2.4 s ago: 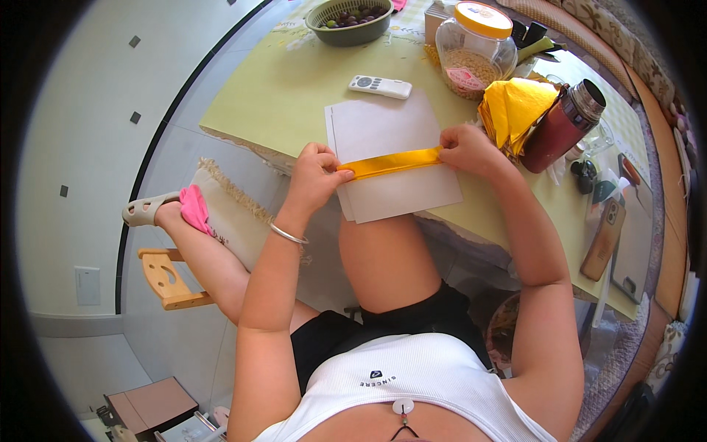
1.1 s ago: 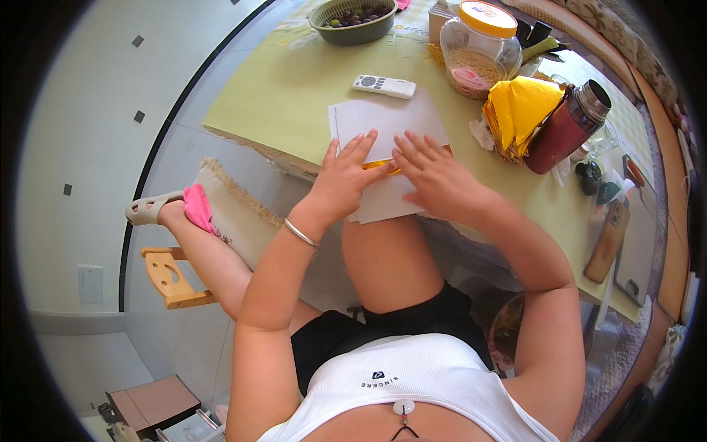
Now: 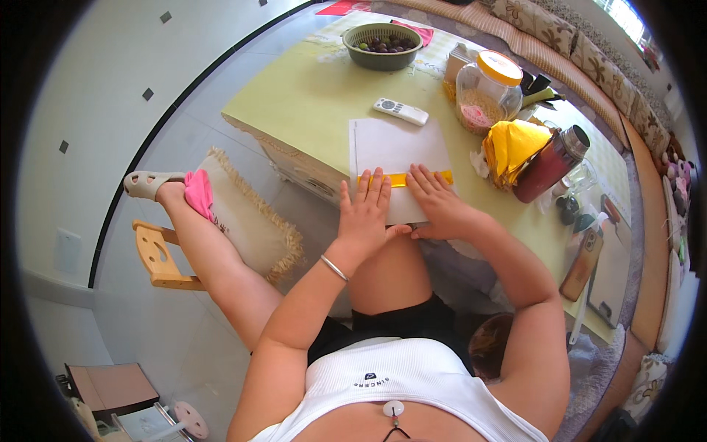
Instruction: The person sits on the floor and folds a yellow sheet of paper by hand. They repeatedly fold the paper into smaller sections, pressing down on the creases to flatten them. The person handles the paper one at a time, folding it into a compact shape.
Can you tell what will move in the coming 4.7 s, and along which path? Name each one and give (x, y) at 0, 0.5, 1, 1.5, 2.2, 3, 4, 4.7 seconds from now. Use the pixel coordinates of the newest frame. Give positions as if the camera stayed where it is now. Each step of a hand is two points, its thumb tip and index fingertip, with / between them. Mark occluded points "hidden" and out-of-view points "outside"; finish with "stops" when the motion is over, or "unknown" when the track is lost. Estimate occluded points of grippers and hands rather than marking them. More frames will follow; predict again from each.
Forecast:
left hand: (407, 229)/(384, 177) (406, 223)/(383, 175) (392, 220)/(361, 184) (363, 281)/(357, 277) (338, 249)/(352, 242) (327, 246)/(357, 233) (341, 247)/(359, 237) (347, 246)/(355, 236)
right hand: (415, 234)/(412, 174) (420, 210)/(437, 167) (421, 200)/(438, 161) (427, 202)/(442, 163) (426, 203)/(439, 166) (430, 202)/(442, 166) (438, 197)/(445, 165) (438, 198)/(445, 166)

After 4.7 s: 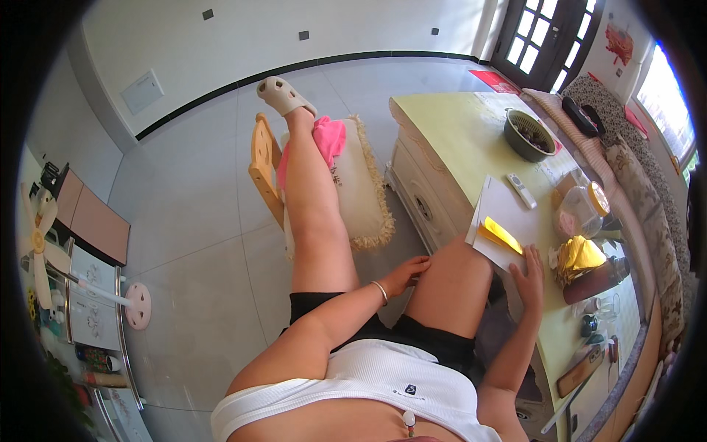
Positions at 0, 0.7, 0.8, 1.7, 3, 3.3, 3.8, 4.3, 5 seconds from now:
left hand: (428, 261)/(433, 259) (425, 260)/(429, 258) (426, 261)/(430, 260) (401, 304)/(397, 301) (445, 240)/(447, 224) (494, 265)/(496, 250) (500, 262)/(484, 248) (500, 255)/(487, 236) (504, 281)/(509, 268)

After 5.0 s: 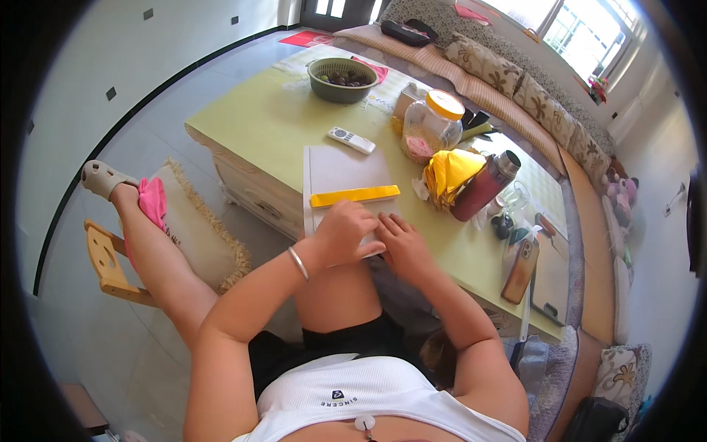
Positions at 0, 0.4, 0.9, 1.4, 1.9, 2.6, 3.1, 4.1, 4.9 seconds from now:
left hand: (375, 246)/(374, 230) (345, 229)/(344, 222) (346, 224)/(344, 218) (336, 196)/(329, 195) (372, 235)/(361, 203) (370, 237)/(362, 201) (372, 244)/(369, 209) (355, 254)/(335, 203) (358, 220)/(355, 216)
right hand: (384, 252)/(378, 220) (377, 224)/(382, 220) (380, 219)/(382, 215) (385, 197)/(392, 198) (384, 196)/(392, 198) (387, 195)/(395, 197) (385, 195)/(392, 179) (367, 243)/(378, 201) (384, 226)/(383, 217)

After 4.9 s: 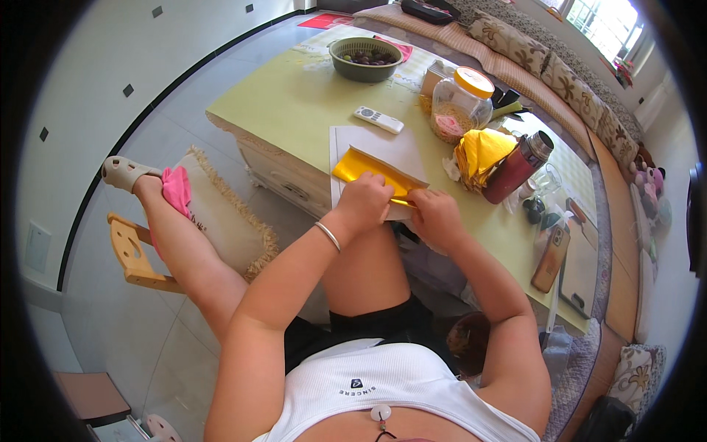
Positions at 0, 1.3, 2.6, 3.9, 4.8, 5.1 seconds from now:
shiny yellow-gold paper sheet: (378, 177) (378, 168) (384, 180) (385, 178) (401, 187) (397, 185)
left hand: (387, 202)/(384, 197) (387, 184)/(376, 182) (367, 192)/(371, 175) (369, 199)/(371, 195) (386, 180)/(385, 173) (387, 192)/(386, 186)
right hand: (414, 208)/(412, 198) (386, 229)/(394, 181) (390, 199)/(397, 198) (389, 194)/(384, 180) (409, 170)/(396, 150) (408, 179)/(399, 164)

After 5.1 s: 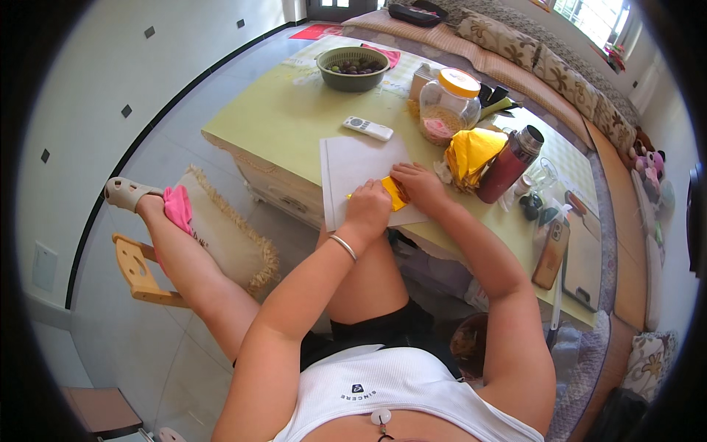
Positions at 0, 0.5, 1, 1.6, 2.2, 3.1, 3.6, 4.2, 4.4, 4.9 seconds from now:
shiny yellow-gold paper sheet: (390, 192) (386, 192) (387, 194) (386, 198) (363, 173) (264, 220) (263, 229) (261, 232) stops
left hand: (380, 200)/(379, 194) (395, 233)/(396, 196) (395, 252)/(398, 204) (365, 209)/(369, 193) (336, 189)/(333, 187) (244, 249)/(238, 247) (243, 258)/(238, 255) stops
right hand: (401, 186)/(391, 171) (403, 191)/(399, 166) (402, 207)/(399, 167) (405, 215)/(397, 174) (398, 175)/(394, 171) (293, 207)/(292, 199) (294, 219)/(292, 213) (290, 221)/(288, 219) (290, 220)/(289, 218) (290, 229)/(287, 225)

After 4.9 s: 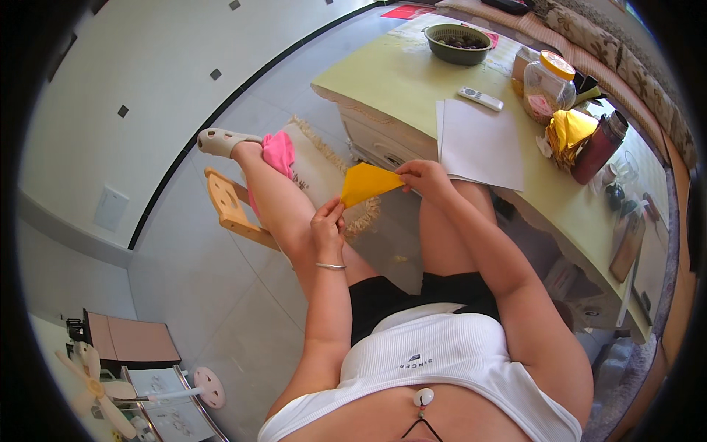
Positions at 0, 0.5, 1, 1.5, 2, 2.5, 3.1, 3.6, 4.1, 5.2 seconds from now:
shiny yellow-gold paper sheet: (368, 183) (368, 186) (370, 187) (370, 187) (367, 188) (366, 189) (372, 192) (371, 196) (373, 199) (376, 195)

